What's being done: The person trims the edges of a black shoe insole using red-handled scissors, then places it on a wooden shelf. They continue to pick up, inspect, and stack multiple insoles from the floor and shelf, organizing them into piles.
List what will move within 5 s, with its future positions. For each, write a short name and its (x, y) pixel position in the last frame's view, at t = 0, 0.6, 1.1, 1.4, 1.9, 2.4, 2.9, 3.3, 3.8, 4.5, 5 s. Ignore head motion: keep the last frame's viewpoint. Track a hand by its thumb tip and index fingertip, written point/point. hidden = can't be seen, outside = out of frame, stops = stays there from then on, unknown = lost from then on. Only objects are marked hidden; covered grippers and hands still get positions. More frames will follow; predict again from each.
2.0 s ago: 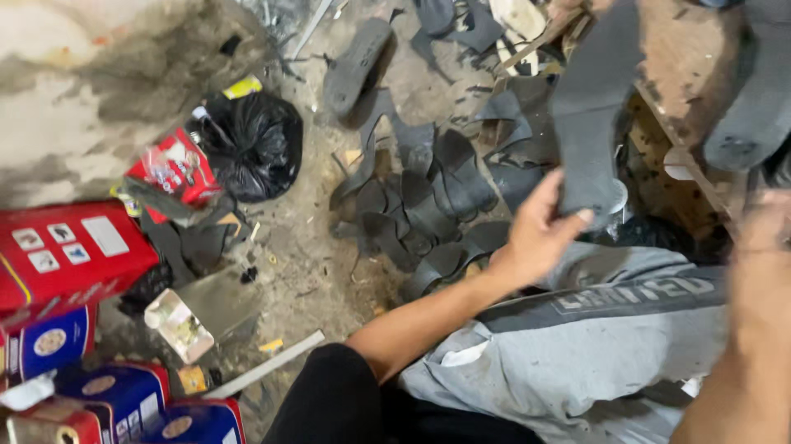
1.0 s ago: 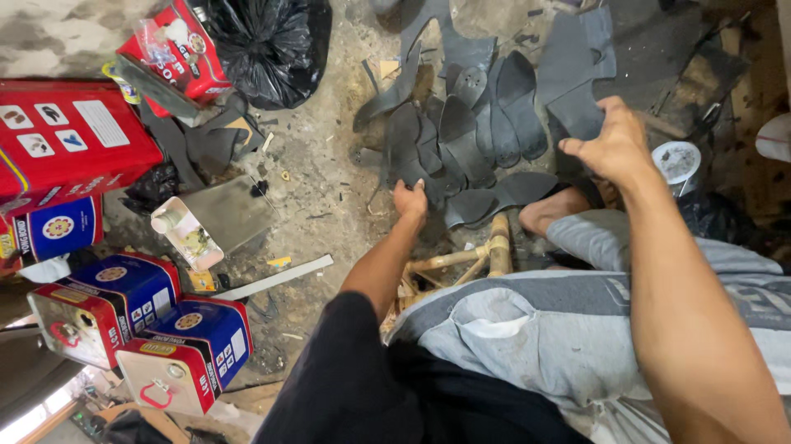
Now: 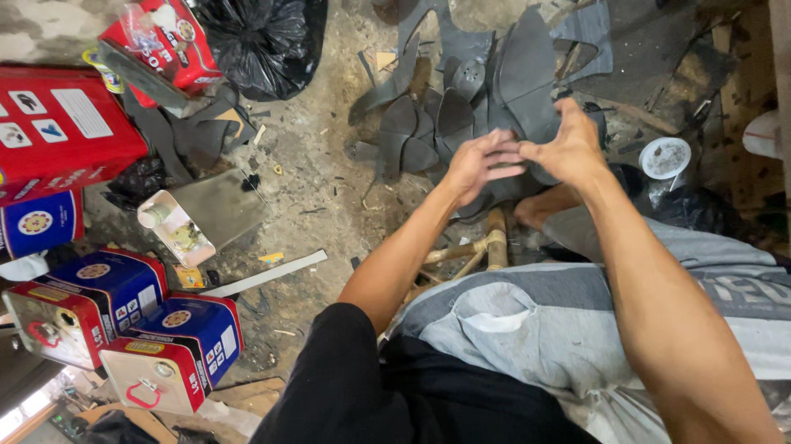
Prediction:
black pointed insole: (529, 84) (652, 59) (658, 45) (658, 50) (762, 49) outside outside outside outside (674, 77) (601, 68)
black pointed insole: (504, 105) (620, 74) (629, 53) (636, 38) outside outside outside stops
black pointed insole: (521, 100) (521, 100) (536, 80) (557, 84) hidden hidden hidden hidden hidden hidden hidden
black pointed insole: hidden hidden hidden hidden hidden hidden hidden hidden (464, 132) (464, 132) (482, 117)
left hand: (496, 139)/(509, 141) (475, 197)/(475, 183) (538, 84)/(504, 87) (546, 86)/(529, 82) (645, 112)/(648, 79) (744, 249)/(782, 235) (591, 194)/(610, 184) (519, 179)/(530, 169) (500, 165)/(517, 153) (477, 197)/(468, 178) (478, 134)/(467, 133)
right hand: (516, 146)/(557, 100) (602, 109)/(660, 81) (595, 104)/(664, 68) (596, 105)/(664, 69) (667, 151)/(790, 95) outside outside outside outside (664, 151)/(701, 81) (589, 126)/(607, 87)

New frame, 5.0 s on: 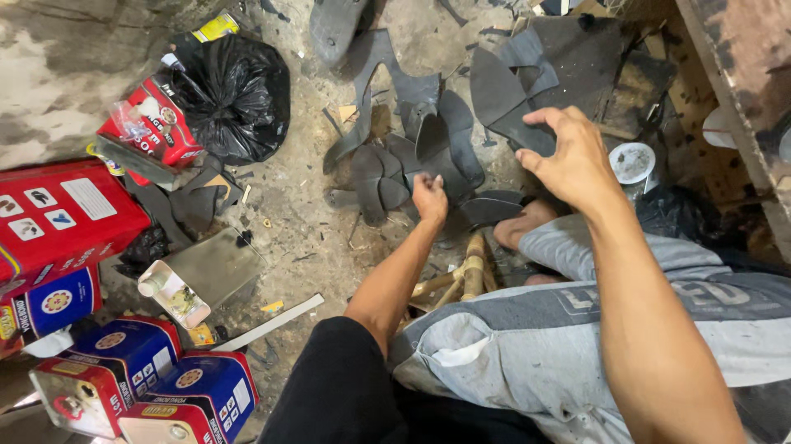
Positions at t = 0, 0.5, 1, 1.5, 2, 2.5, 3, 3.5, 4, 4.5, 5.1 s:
black pointed insole: (513, 109) (540, 80) (560, 20) (684, 12) outside outside outside outside outside hidden hidden
black pointed insole: (439, 154) (504, 158) (456, 155) (522, 112) outside outside outside outside outside hidden hidden
left hand: (443, 169)/(432, 169) (479, 173)/(479, 156) (445, 136)/(449, 120) (448, 177)/(456, 152) (677, 212)/(714, 155) outside outside outside (717, 328)/(758, 329) (498, 242)/(503, 229) (482, 161)/(479, 159)
right hand: (522, 157)/(530, 120) (535, 136)/(571, 82) (543, 112)/(619, 36) (652, 146)/(721, 94) outside outside outside outside outside outside (499, 123)/(495, 91)

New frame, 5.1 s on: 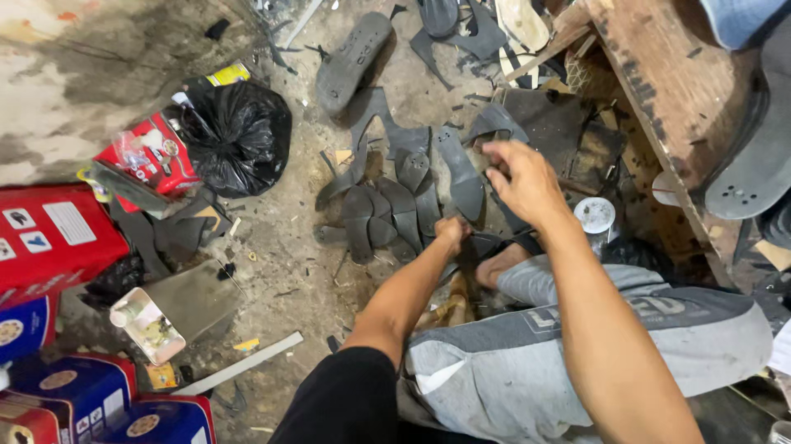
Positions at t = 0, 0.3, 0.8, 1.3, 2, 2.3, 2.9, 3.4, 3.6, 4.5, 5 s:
stack of black insoles: (461, 173) (452, 164) (468, 156) (458, 155) (469, 132) (476, 127) (480, 139) (473, 151) (473, 154) outside outside
black pointed insole: hidden hidden hidden hidden hidden hidden hidden hidden hidden (461, 214) (673, 260)
left hand: (468, 208)/(465, 207) (468, 194)/(457, 190) (429, 196)/(410, 192) (422, 217)/(389, 214) (447, 198)/(418, 195) (446, 205)/(431, 198) (468, 199)/(465, 197) (496, 188)/(498, 185) (499, 206)/(505, 197) (446, 201)/(441, 194) (629, 303)/(641, 253)
right hand: (489, 175)/(486, 149) (513, 195)/(496, 153) (498, 199)/(514, 167) (474, 201)/(495, 163) (476, 177)/(495, 132) (474, 184)/(502, 138) (493, 196)/(500, 149) (489, 208)/(488, 158) (490, 213)/(490, 162) (669, 414)/(749, 372) outside

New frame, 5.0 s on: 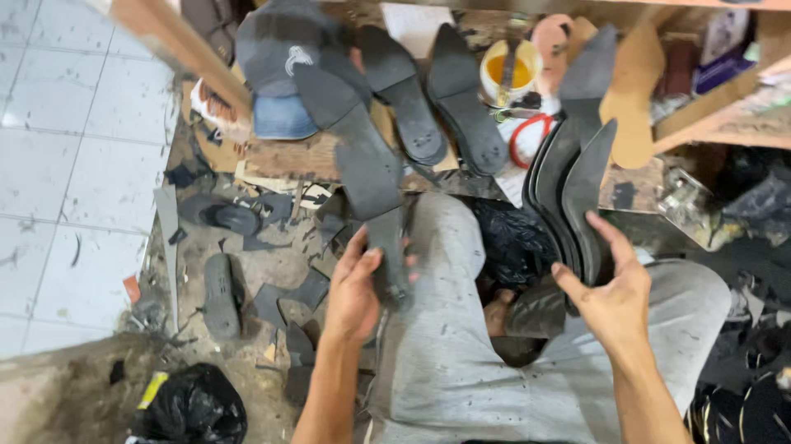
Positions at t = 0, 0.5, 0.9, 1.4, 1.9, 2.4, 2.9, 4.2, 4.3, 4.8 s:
black pointed insole: (587, 80) (587, 80) (587, 80) (562, 79) (552, 102) stops
stack of black insoles: (571, 203) (661, 81) (655, 72) (633, 111) stops
black pointed insole: (377, 216) (500, 174) (487, 166) (483, 170) (498, 158) (633, 93) hidden hidden hidden hidden
black pointed insole: hidden hidden hidden hidden hidden hidden hidden (311, 236) (320, 232) (314, 252)
left hand: (378, 257)/(374, 226) (491, 223)/(473, 174) (484, 219)/(462, 172) (480, 221)/(461, 173) (461, 209)/(474, 176) (355, 306)/(356, 289) (369, 379)/(371, 370) (349, 304)/(346, 298) (381, 324)/(358, 320) (386, 335)/(370, 329)
right hand: (559, 266)/(592, 217) (625, 155)/(670, 106) (602, 144)/(626, 117) (545, 129)/(568, 111) (493, 230)/(515, 179) (639, 169)/(667, 133) unknown

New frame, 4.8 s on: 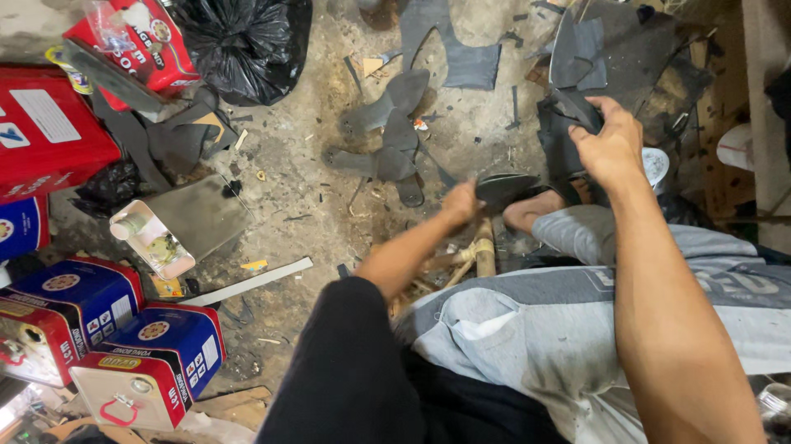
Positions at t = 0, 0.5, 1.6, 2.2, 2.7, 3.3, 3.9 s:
black pointed insole: (569, 76) (546, 85) (538, 90) (705, 50) outside outside outside
bunch of black insoles: (501, 191) (387, 179) (391, 153) (432, 136) (543, 190) (693, 245) outside
left hand: (482, 207)/(474, 181) (370, 177)/(376, 157) (407, 159)/(390, 158) (443, 146)/(447, 139) (497, 199)/(513, 193) (624, 251)/(636, 238) (699, 279)/(704, 260)
right hand: (567, 124)/(585, 93) (556, 130)/(571, 97) (546, 133)/(560, 99) (610, 164)/(717, 89) (774, 397)/outside outside outside

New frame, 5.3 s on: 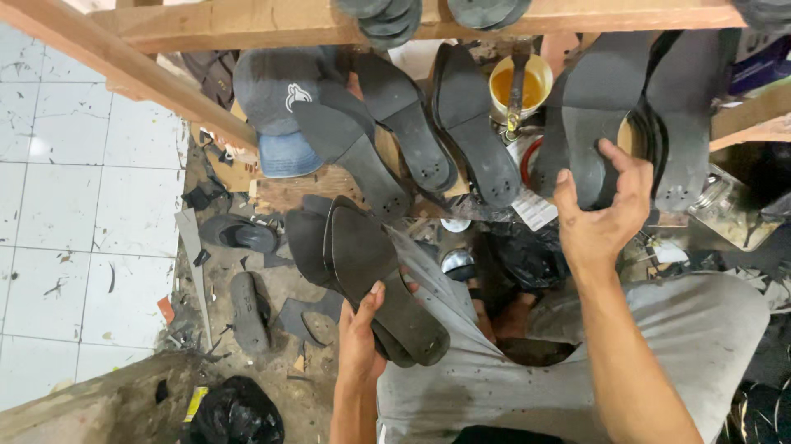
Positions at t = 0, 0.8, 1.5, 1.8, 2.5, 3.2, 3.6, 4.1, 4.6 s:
bunch of black insoles: (368, 277) (451, 226) (392, 231) (396, 224) (409, 220) (503, 168) (505, 195) (413, 225) (351, 269)
black pointed insole: (601, 113) (693, 124) stops
black pointed insole: (381, 281) (471, 230) (503, 200) (444, 203) (428, 218) (518, 170) (518, 200) (419, 228) (355, 268)
left hand: (376, 289)/(384, 269) (443, 253)/(450, 234) (408, 266)/(409, 246) (389, 266)/(401, 240) (414, 272)/(389, 226) (469, 244)/(468, 197) (496, 260)/(494, 216) (438, 271)/(428, 251) (363, 288)/(372, 266)
right hand: (568, 177)/(603, 155) (498, 312)/(524, 254) (508, 286)/(530, 247) (459, 301)/(475, 257) (453, 309)/(461, 257) (524, 288)/(560, 238) (520, 307)/(545, 255) (457, 339)/(457, 273) (410, 367)/(380, 302)

